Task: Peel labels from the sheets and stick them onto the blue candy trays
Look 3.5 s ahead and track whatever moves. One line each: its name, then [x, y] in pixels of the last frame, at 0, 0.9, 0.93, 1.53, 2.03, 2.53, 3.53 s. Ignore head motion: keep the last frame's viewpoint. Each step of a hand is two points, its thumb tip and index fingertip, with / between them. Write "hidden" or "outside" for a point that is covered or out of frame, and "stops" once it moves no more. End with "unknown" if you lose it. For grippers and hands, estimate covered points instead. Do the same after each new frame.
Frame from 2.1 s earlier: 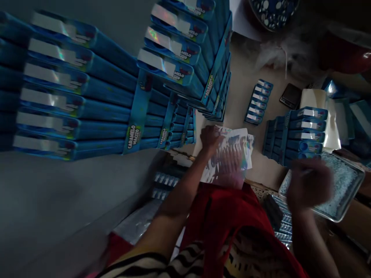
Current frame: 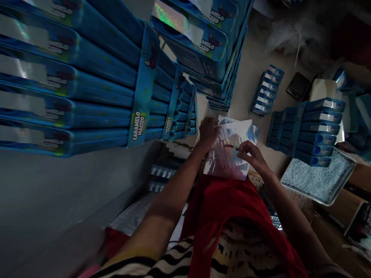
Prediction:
holographic label strip: [231, 147] [335, 148] [333, 148] [319, 140] stops
left hand: [219, 127]/[219, 124] [316, 141]/[307, 146] [315, 140]/[306, 145] [306, 136]/[294, 137] [222, 136]/[219, 126] [223, 131]/[223, 127] [228, 129]/[228, 128]
right hand: [236, 154]/[239, 151] [330, 143]/[327, 146] [328, 142]/[325, 144] [318, 136]/[328, 134] [259, 152]/[259, 148] [235, 132]/[234, 123] [246, 149]/[247, 150]

